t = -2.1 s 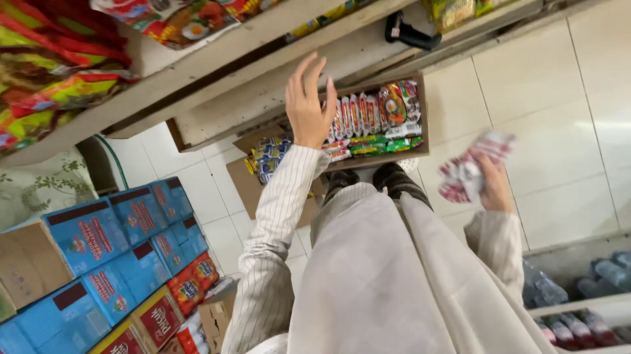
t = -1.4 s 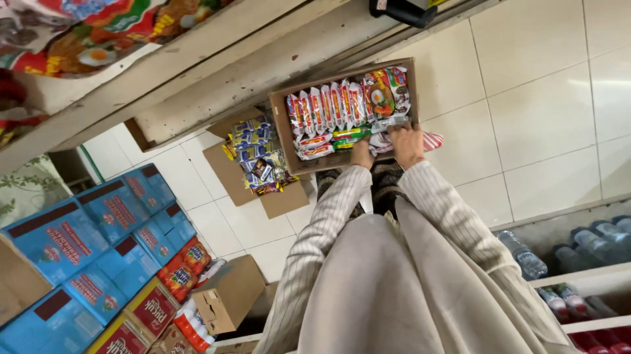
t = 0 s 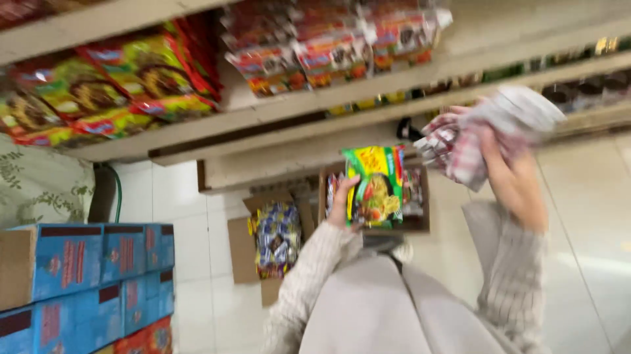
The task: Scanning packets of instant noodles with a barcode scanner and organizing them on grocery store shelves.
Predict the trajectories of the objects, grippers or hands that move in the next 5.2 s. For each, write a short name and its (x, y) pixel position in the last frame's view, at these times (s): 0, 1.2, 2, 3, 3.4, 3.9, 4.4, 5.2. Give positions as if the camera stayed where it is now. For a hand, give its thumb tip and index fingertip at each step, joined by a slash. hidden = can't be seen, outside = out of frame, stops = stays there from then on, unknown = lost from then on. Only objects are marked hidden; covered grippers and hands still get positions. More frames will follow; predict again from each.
red and white checked cloth: (488, 133) (294, 236) (330, 235) (611, 256) outside (578, 228) (543, 211) (619, 264)
green instant noodle packet: (375, 186) (293, 183) (337, 184) (524, 275) (505, 238) (508, 239) (483, 188) (526, 257)
left hand: (363, 173)/(385, 170) (267, 204)/(299, 173) (314, 209)/(342, 186) (508, 258)/(514, 221) (458, 237)/(483, 203) (456, 227)/(487, 201) (487, 229)/(447, 195) (491, 246)/(495, 196)
right hand: (483, 130)/(469, 111) (279, 245)/(287, 202) (322, 242)/(331, 198) (595, 243)/(616, 193) outside (584, 222)/(550, 183) (501, 223)/(493, 209) (622, 263)/(616, 196)

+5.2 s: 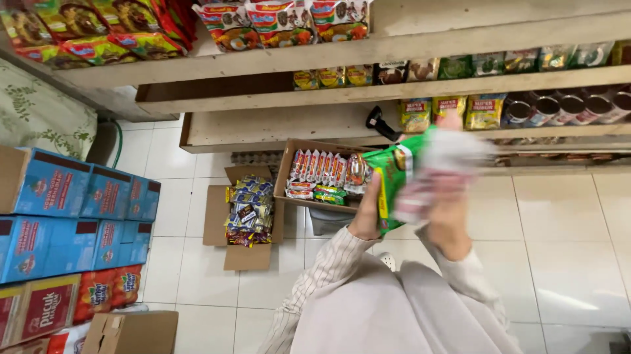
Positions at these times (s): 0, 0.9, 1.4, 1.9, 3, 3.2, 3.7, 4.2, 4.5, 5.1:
red and white checked cloth: (441, 172) (486, 208) (455, 229) (460, 201) (373, 183) stops
green instant noodle packet: (396, 182) (438, 226) (426, 195) (420, 232) (319, 189) (348, 172) (367, 149) (356, 151) (342, 198) (363, 232)
black barcode scanner: (381, 124) (381, 124) (381, 124) (381, 124) (381, 124) (381, 124) (381, 124) (381, 124) (381, 141) (391, 141)
left hand: (372, 171)/(397, 143) (445, 244)/(456, 211) (404, 209)/(420, 191) (409, 229)/(422, 217) (309, 186)/(317, 184) (337, 168)/(342, 162) (336, 138)/(354, 136) (351, 157)/(326, 162) (346, 206)/(323, 221) (373, 235)/(356, 261)
right hand: (448, 175)/(464, 130) (517, 207)/(485, 166) (500, 221)/(495, 180) (496, 191)/(471, 160) (399, 204)/(405, 199) (393, 158)/(383, 158) (401, 136)/(398, 136) (388, 135)/(386, 137) (383, 151)/(388, 147) (395, 153)/(399, 147)

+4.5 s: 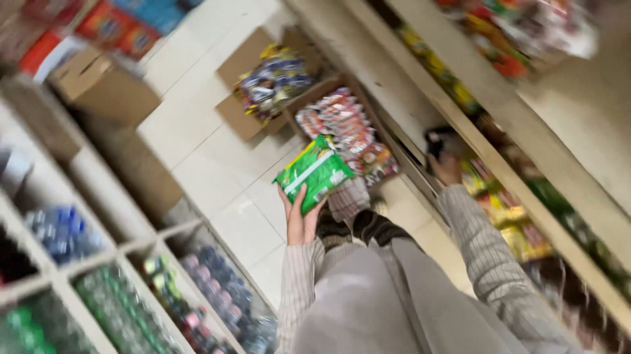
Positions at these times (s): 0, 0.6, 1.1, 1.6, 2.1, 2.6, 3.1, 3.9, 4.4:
green instant noodle packet: (314, 175) (299, 215) (324, 147) (366, 120) (404, 171) (420, 204) (408, 183) (397, 135) (402, 137)
black barcode scanner: (440, 144) (453, 149) (457, 172) (513, 222) (564, 221) outside outside (429, 252) (430, 254)
left hand: (304, 188)/(282, 173) (297, 231)/(271, 226) (314, 170)/(285, 143) (322, 144)/(316, 97) (367, 209)/(341, 107) (378, 243)/(378, 132) (366, 221)/(371, 130) (366, 184)/(347, 90) (369, 185)/(353, 89)
right hand: (429, 154)/(439, 155) (441, 162)/(453, 161) (443, 192)/(450, 187) (451, 234)/(492, 206) (464, 210)/(529, 200) (494, 259)/(575, 234) (545, 281)/(562, 251) (388, 270)/(411, 251) (390, 269)/(417, 251)

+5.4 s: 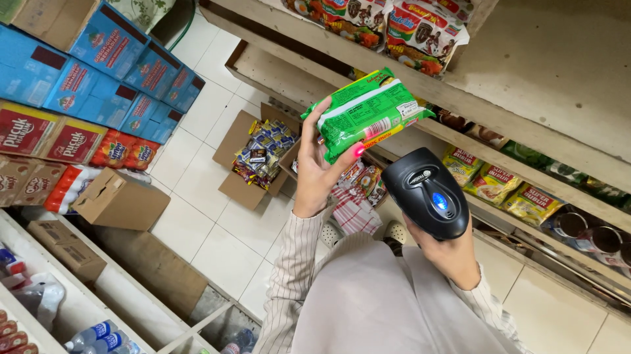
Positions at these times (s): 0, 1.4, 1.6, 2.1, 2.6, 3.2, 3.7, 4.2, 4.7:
green instant noodle packet: (367, 114) (375, 196) (362, 217) (350, 246) (355, 190) (463, 165) (487, 136) (510, 61) (488, 61)
black barcode scanner: (427, 195) (433, 165) (417, 162) (424, 181) (420, 168) stops
left hand: (361, 149)/(329, 99) (377, 206)/(352, 202) (364, 226)/(341, 226) (354, 255)/(330, 259) (361, 209)/(331, 190) (441, 193)/(447, 142) (457, 135)/(463, 117) (473, 73)/(474, 52) (467, 92)/(479, 64)
right hand: (405, 220)/(416, 196) (431, 176)/(438, 171) (419, 176)/(427, 166) (425, 195)/(432, 179) (410, 179)/(405, 176) (446, 187)/(478, 150) (496, 168)/(565, 125) (509, 86)/(550, 56) (480, 100)/(498, 70)

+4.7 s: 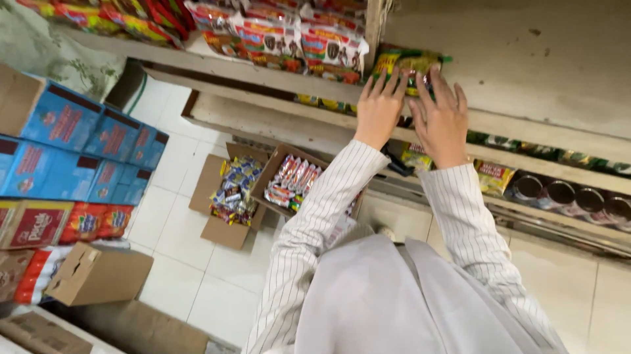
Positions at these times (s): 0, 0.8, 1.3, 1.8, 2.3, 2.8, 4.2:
red and white checked cloth: (340, 231) (340, 231) (334, 236) (337, 213) (327, 211) (327, 211) (334, 168)
green instant noodle packet: (409, 69) hidden hidden hidden hidden hidden (388, 95)
green instant noodle packet: (313, 219) (313, 219) (313, 219) (313, 219) (314, 234) (306, 227) (342, 220)
left hand: (401, 98)/(404, 72) (307, 181)/(301, 172) (337, 251)/(322, 249) (345, 233)/(343, 231) (308, 226)/(308, 221) (304, 225)/(308, 218) (331, 224)/(349, 186)
right hand: (411, 104)/(418, 76) (353, 199)/(353, 186) (345, 246)/(352, 228) (347, 218)/(354, 214) (311, 241)/(314, 227) (303, 222)/(301, 217) (335, 206)/(347, 150)

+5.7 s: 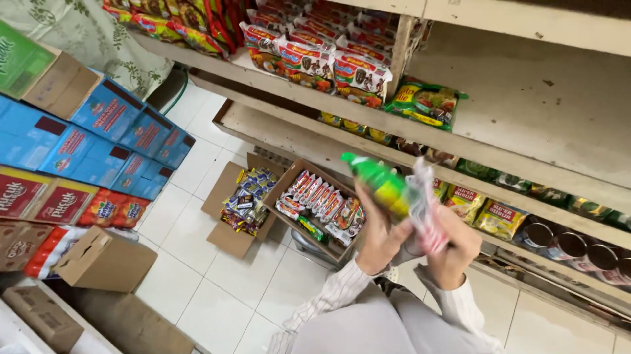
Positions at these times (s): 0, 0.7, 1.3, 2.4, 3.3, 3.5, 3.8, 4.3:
red and white checked cloth: (424, 208) (462, 171) (421, 190) (414, 180) (353, 234) (348, 230) stops
green instant noodle packet: (380, 184) (417, 223) (381, 192) (401, 231) (250, 261) (264, 248) (353, 216) (429, 144)
left hand: (402, 215)/(359, 167) (411, 222)/(437, 200) (357, 187)/(387, 174) (404, 227)/(409, 197) (228, 260)/(244, 243) (258, 244)/(261, 230) (341, 236)/(336, 188) (393, 131)/(382, 104)
right hand: (422, 219)/(437, 207) (455, 175)/(471, 137) (412, 207)/(425, 175) (443, 181)/(411, 162) (343, 258)/(344, 240) (348, 236)/(347, 236) (364, 212)/(361, 200) (424, 150)/(436, 128)

